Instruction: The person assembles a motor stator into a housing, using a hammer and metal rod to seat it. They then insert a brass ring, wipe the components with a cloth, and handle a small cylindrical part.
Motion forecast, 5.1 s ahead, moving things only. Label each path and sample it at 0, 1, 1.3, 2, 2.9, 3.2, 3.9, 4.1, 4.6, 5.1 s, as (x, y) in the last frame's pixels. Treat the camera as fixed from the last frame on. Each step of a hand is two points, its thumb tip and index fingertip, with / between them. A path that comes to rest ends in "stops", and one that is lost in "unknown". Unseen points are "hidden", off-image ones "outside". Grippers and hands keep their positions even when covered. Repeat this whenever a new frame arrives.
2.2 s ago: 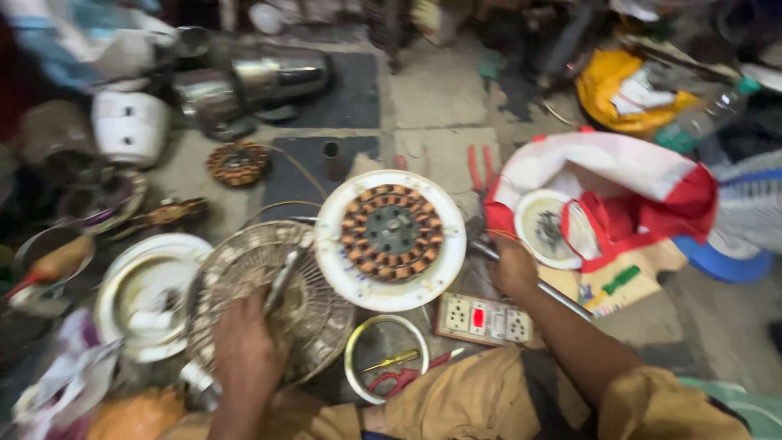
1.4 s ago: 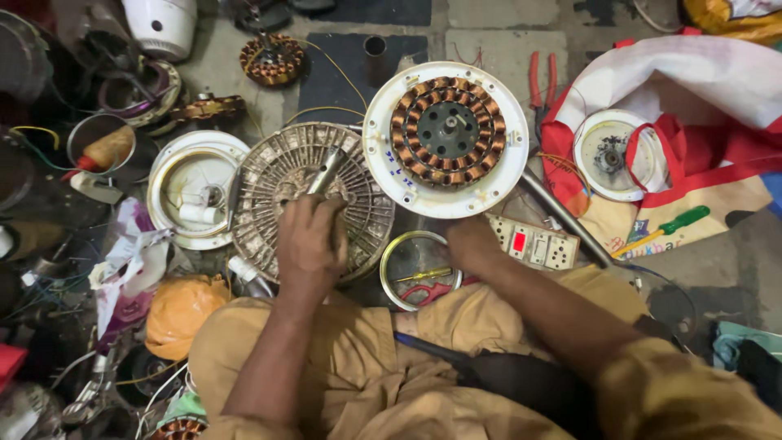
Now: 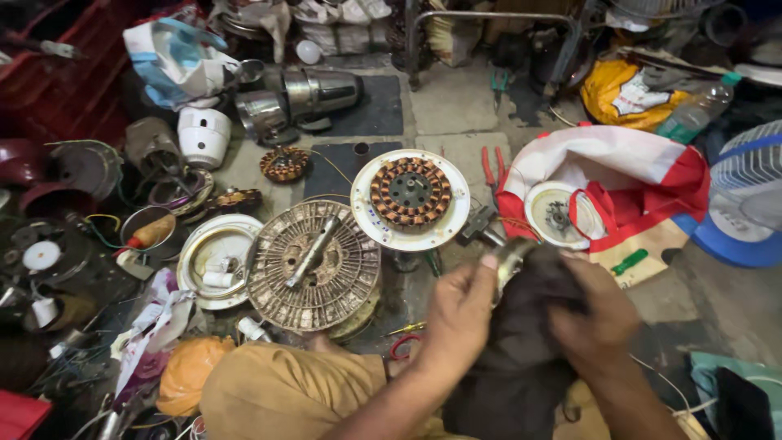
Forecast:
brass ring: (507, 269) (451, 282) (441, 222) (404, 176) (407, 185) (409, 190) stops
dark cloth: (519, 348) (466, 380) (425, 369) stops
left hand: (490, 261)/(494, 297) (469, 312)/(460, 308) (417, 218)/(415, 215) (373, 177)/(368, 170) (369, 186)/(357, 182) (368, 187)/(361, 187) (374, 203)/(363, 201) (371, 209)/(366, 206) (371, 210)/(375, 210) (402, 223)/(396, 217)
right hand: (567, 293)/(586, 263) (472, 360)/(462, 321) (485, 230)/(496, 197) (448, 175)/(449, 166) (460, 174)/(455, 173) (462, 176)/(451, 178) (445, 188)/(464, 156) (425, 223)/(417, 166) (438, 198)/(450, 155) (450, 198)/(449, 192)

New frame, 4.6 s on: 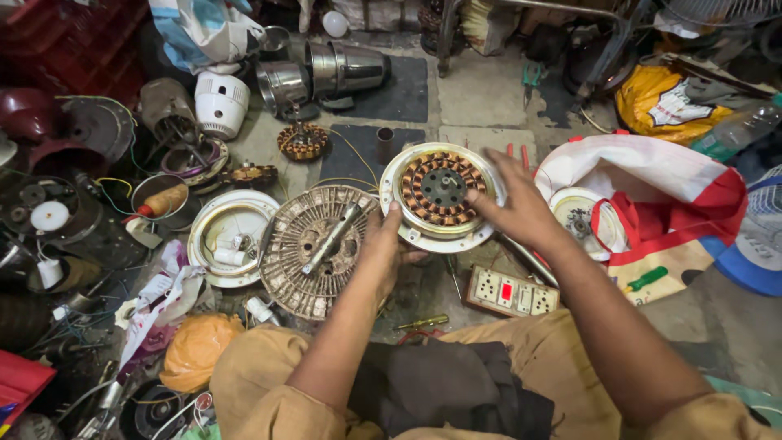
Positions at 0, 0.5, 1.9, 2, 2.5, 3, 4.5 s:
brass ring: (442, 192) (442, 191) (447, 198) (445, 196) (433, 200) stops
small yellow screwdriver: (422, 323) (422, 323) hidden hidden hidden (528, 243) (486, 257)
left hand: (396, 203)/(398, 202) (429, 220)/(420, 212) (448, 193)/(411, 146) (453, 186)/(418, 142) (434, 156)/(413, 147) (419, 149)/(410, 150) (390, 174)/(378, 176)
right hand: (469, 197)/(484, 153) (481, 199)/(477, 191) (415, 320)/(413, 309) (419, 323)/(420, 311) (426, 321)/(425, 306) (519, 245)/(515, 228) (489, 268)/(485, 252)

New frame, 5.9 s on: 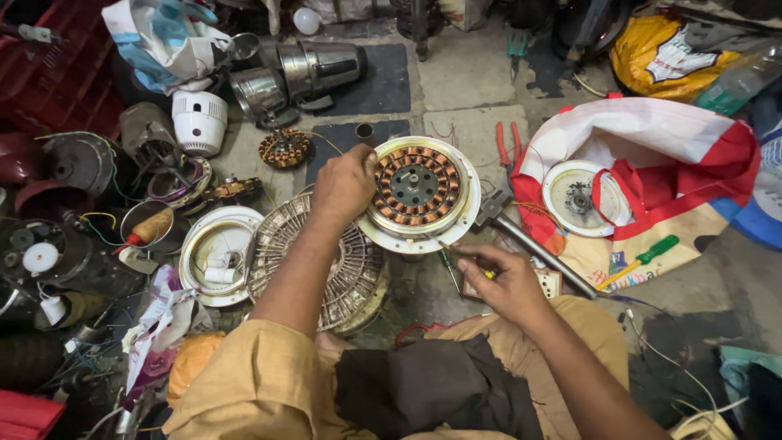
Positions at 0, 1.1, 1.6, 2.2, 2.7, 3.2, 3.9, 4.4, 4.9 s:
brass ring: (415, 188) (419, 188) (420, 189) (417, 155) (482, 300) (482, 316) (471, 329) (454, 397) (434, 397)
small yellow screwdriver: (474, 265) (478, 272) (480, 192) (491, 160) hidden hidden hidden (493, 348) hidden
left hand: (374, 156)/(371, 153) (374, 163)/(368, 169) (375, 163)/(369, 170) (372, 137)/(352, 115) (453, 403)/(463, 362) (459, 404)/(462, 376) (397, 345)/(406, 371) outside/(410, 431) (411, 263)/(369, 190)
right hand: (459, 267)/(455, 250) (467, 268)/(469, 245) (453, 202)/(473, 184) (460, 166)/(484, 129) (510, 223)/(539, 210) (496, 256)/(518, 240) (497, 317)/(501, 295) (476, 365)/(470, 350) (469, 313)/(470, 298)

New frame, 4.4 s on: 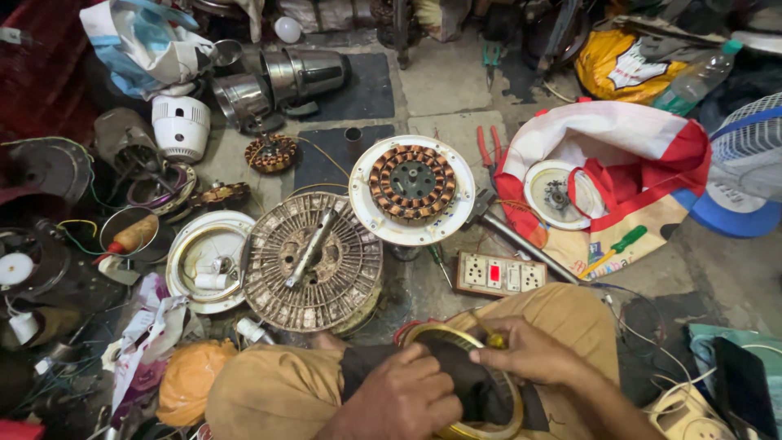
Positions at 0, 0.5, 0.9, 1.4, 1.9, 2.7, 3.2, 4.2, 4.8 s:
brass ring: (462, 383) (442, 385) stops
small yellow screwdriver: (491, 336) hidden hidden hidden (480, 232) hidden hidden hidden hidden
left hand: (442, 425)/(427, 413) (414, 254)/(372, 185) (411, 237)/(363, 167) (412, 236)/(362, 169) (413, 237)/(363, 168) (414, 237)/(367, 166) (415, 235)/(367, 166) (419, 232)/(369, 184) (434, 323)/(430, 304)
right hand: (477, 353)/(469, 340) (469, 302)/(469, 288) (443, 223)/(462, 185) (476, 228)/(473, 207) (471, 230)/(467, 214) (470, 222)/(461, 212) (474, 205)/(469, 187) (448, 261)/(451, 234) (490, 360)/(498, 351)

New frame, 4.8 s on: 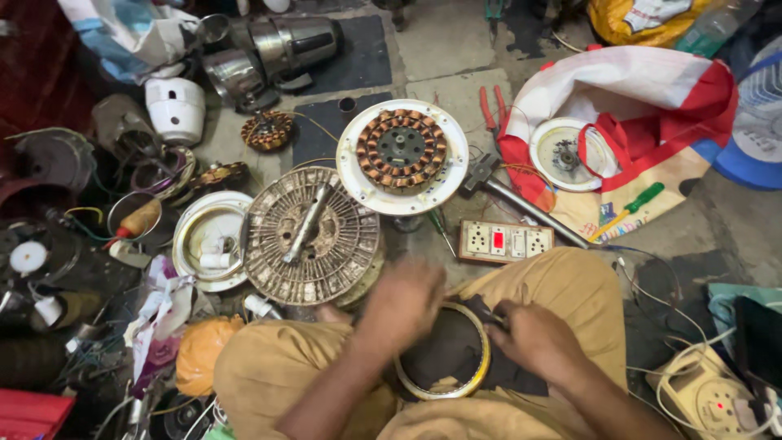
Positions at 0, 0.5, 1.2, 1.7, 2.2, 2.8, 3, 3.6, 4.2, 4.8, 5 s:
brass ring: (442, 351) (445, 352) (313, 249) stops
dark cloth: (458, 348) (459, 350) (482, 224) (490, 229) (491, 225) (495, 217) (498, 218) (492, 219) (489, 221) (486, 259) (462, 264)
left hand: (435, 290)/(431, 272) (432, 313)/(428, 301) (276, 227)/(272, 219) (383, 152)/(363, 109) (382, 143)/(371, 122) (407, 152)/(368, 107) (413, 149)/(376, 95) (404, 154)/(360, 113) (413, 147)/(372, 122) (393, 149)/(352, 123) (276, 190)/(261, 179)
right hand: (495, 325)/(503, 316) (511, 331)/(513, 324) (487, 159)/(486, 162) (445, 181)/(457, 161) (452, 184)/(459, 153) (451, 165)/(457, 158) (454, 167)/(455, 163) (451, 169)/(450, 167) (453, 169)/(453, 165) (445, 290)/(442, 269) (466, 274)/(465, 255)

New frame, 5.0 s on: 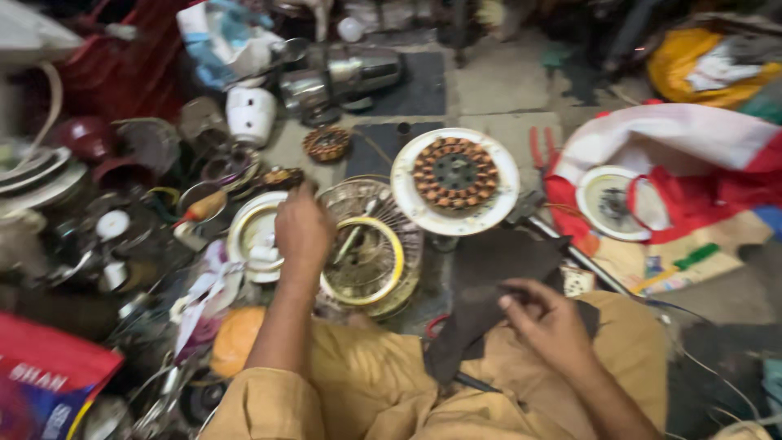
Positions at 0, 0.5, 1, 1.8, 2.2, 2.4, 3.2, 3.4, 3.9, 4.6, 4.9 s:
brass ring: (360, 260) (362, 260) (454, 170) (456, 173) (458, 179) stops
small yellow screwdriver: hidden hidden hidden hidden (543, 221) (531, 226) (522, 220) (509, 290) (490, 326) (464, 374) hidden
short metal rod: (351, 237) (351, 237) (351, 237) (351, 237) (351, 237) (351, 237) (351, 237) (351, 237) (351, 237) (360, 223) (383, 259)
left hand: (332, 198)/(320, 187) (334, 238)/(323, 237) (415, 149)/(406, 148) (415, 158)/(407, 162) (408, 158)/(408, 167) (406, 161)/(415, 172) (412, 154)/(421, 163) (439, 171)/(414, 141) (482, 196)/(451, 147) (351, 257)/(338, 251) (386, 305)/(376, 295)
right hand: (501, 305)/(502, 287) (397, 279)/(413, 245) (504, 170)/(515, 146) (500, 172)/(506, 154) (507, 161)/(504, 176) (505, 165)/(498, 182) (507, 152)/(489, 166) (515, 222)/(506, 230) (442, 352)/(446, 330) (487, 283)/(485, 274) (432, 336)/(429, 307)

